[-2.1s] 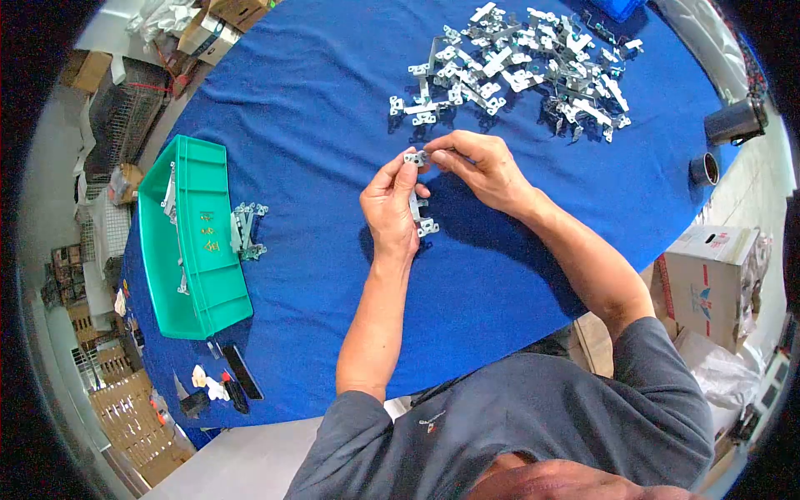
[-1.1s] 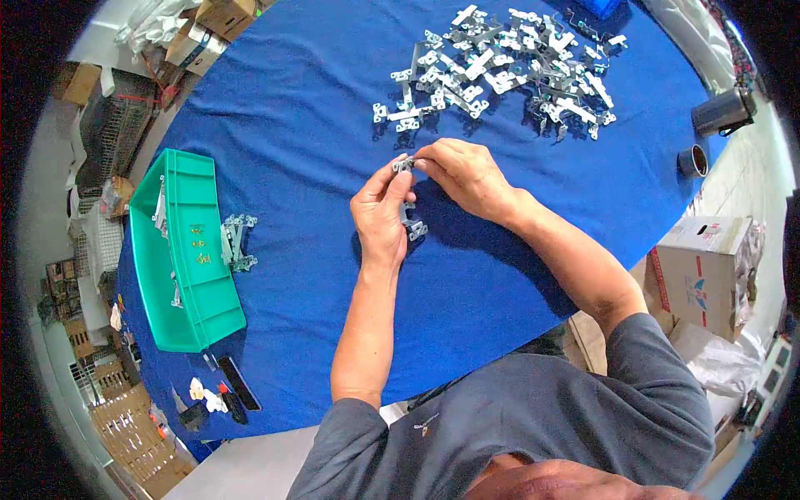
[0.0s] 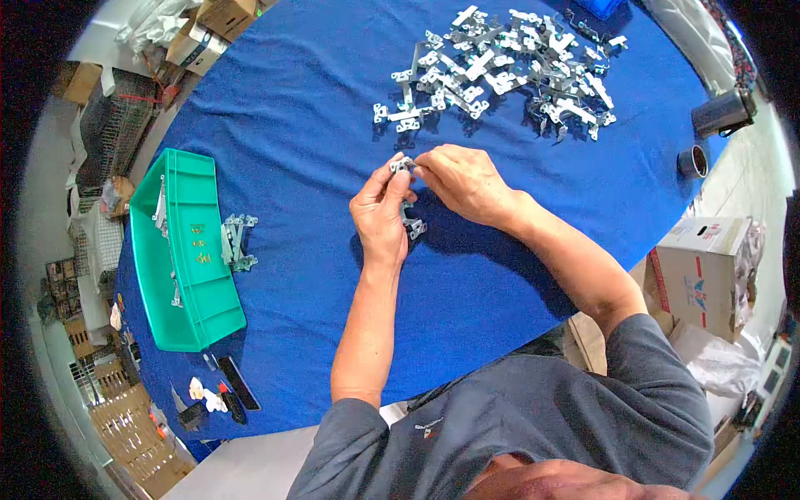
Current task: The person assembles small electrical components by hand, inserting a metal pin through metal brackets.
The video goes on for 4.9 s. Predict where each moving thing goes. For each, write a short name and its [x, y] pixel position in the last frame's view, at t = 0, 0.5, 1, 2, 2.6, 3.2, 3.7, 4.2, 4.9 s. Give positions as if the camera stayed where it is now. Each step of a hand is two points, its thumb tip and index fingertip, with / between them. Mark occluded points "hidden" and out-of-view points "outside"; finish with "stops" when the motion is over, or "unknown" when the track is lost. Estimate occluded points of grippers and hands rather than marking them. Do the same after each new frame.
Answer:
silver metal bracket: [405, 204] [403, 207] [405, 207] [407, 205] [401, 203] [409, 209] [417, 214] [406, 209] [406, 210]
thin metal pin: [414, 164] hidden hidden [429, 159] [442, 142] [418, 163] hidden hidden hidden
right hand: [418, 175]/[431, 172] [416, 177]/[404, 143] [415, 176]/[398, 159] [430, 162]/[414, 148] [433, 152]/[428, 145] [424, 162]/[423, 160] [422, 169]/[429, 158] [426, 166]/[431, 157] [422, 177]/[416, 164]

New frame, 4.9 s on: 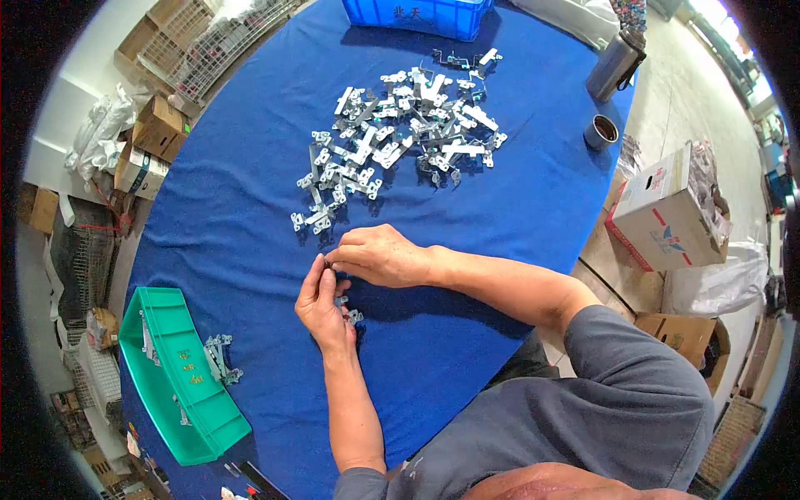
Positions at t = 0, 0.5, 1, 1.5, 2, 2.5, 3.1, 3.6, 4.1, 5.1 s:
right hand: [340, 270]/[332, 261] [337, 277]/[324, 243] [338, 277]/[325, 259] [338, 275]/[327, 254] [340, 253]/[329, 235] [339, 264]/[331, 258] [337, 262]/[334, 257] [338, 262]/[335, 259] [339, 266]/[337, 260] [349, 269]/[329, 251]

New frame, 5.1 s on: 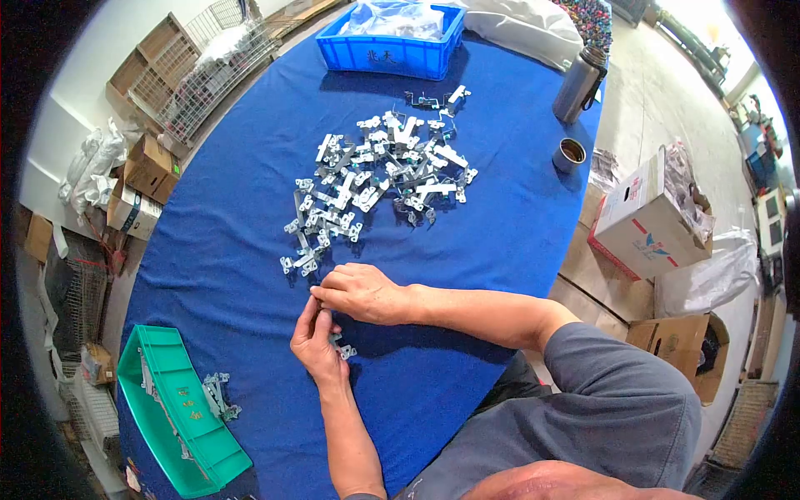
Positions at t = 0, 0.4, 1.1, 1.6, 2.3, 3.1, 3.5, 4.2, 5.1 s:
small bunch of metal brackets: [220, 396] [220, 396] [220, 396] [220, 396] [220, 396] [218, 415] [147, 438] [195, 470] hidden
left hand: [324, 309]/[315, 294] [325, 312]/[312, 294] [328, 318]/[320, 297] [333, 317]/[329, 299] [230, 379]/[208, 368] [232, 400]/[211, 386] [161, 417]/[139, 401] [175, 450]/[177, 454] [317, 266]/[312, 244]
right hand: [336, 307]/[317, 292] [327, 310]/[311, 289] [322, 314]/[315, 305] [324, 283]/[314, 270] [326, 272]/[328, 276] [326, 274]/[328, 277] [326, 274]/[330, 278] [326, 277]/[330, 280] [339, 323]/[347, 314]

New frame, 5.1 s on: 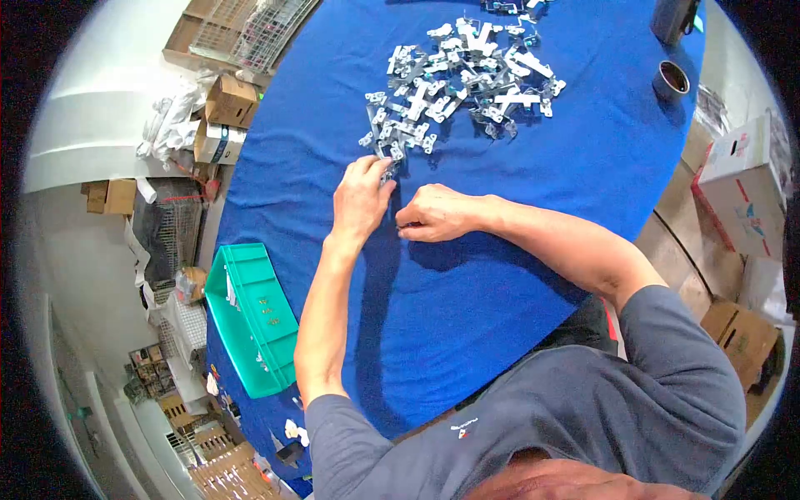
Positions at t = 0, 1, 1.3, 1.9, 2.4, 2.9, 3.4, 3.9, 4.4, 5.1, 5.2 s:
silver metal bracket: hidden hidden hidden hidden hidden hidden hidden [442, 11] [344, 202] [371, 214] [384, 222]
silver metal bracket: [502, 6] [502, 6] [502, 6] [502, 6] [489, 5] [487, 4] [482, 12] stops
left hand: [389, 178]/[383, 157] [438, 94]/[440, 85] [420, 93]/[427, 86] [450, 91]/[460, 89] [550, 21]/[549, 4] [504, 23]/[483, 23] [485, 7]/[468, 1] [434, 9]/outside [321, 210]/[301, 197] [374, 210]/[373, 197] [371, 204]/[368, 190]
right hand: [407, 237]/[418, 227] [410, 232]/[416, 225] [409, 231]/[416, 224] [402, 228]/[400, 220] [409, 232]/[386, 209] [400, 231]/[386, 219] [402, 227]/[390, 218] [401, 230]/[391, 219] [413, 239]/[419, 232] [397, 187]/[404, 194] [399, 179]/[402, 181]

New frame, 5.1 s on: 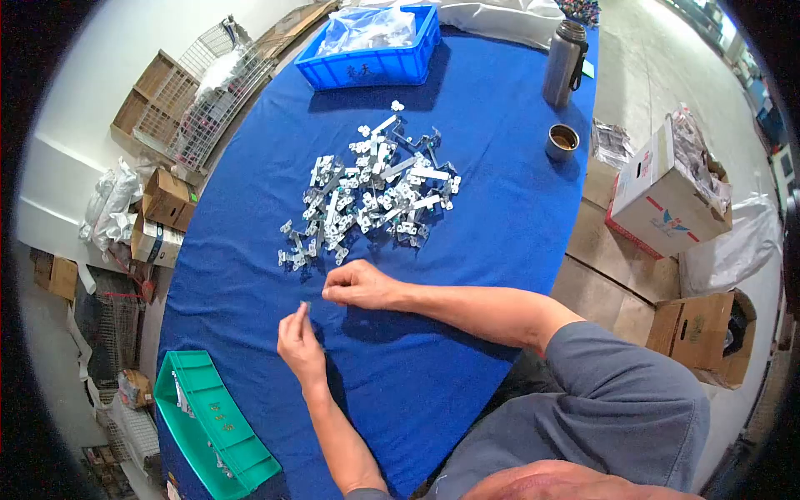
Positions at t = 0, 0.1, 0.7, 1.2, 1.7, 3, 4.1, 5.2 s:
silver metal bracket: [306, 321] [319, 328] [328, 332] stops
right hand: [327, 295]/[333, 300] [327, 288]/[329, 289] [327, 301]/[322, 300] [325, 296]/[323, 296] [328, 300]/[326, 294] [329, 300]/[325, 294] [325, 312]/[313, 290] [324, 297]/[323, 295]

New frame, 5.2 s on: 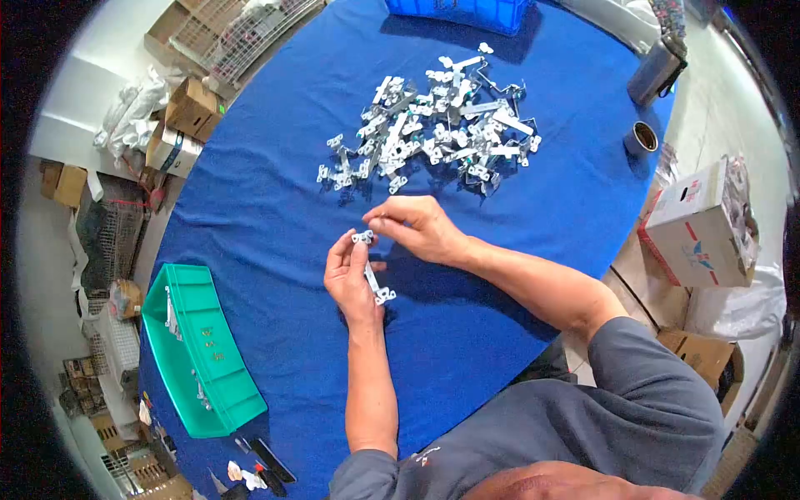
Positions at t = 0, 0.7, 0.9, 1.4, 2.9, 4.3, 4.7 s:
thin metal pin: [370, 226] hidden hidden hidden hidden [387, 225] [382, 233]
right hand: [376, 225]/[373, 223] [375, 230]/[377, 228] [374, 231]/[379, 230] [375, 227]/[377, 227] [377, 239]/[375, 234] [374, 235]/[368, 223] [375, 246]/[370, 237]

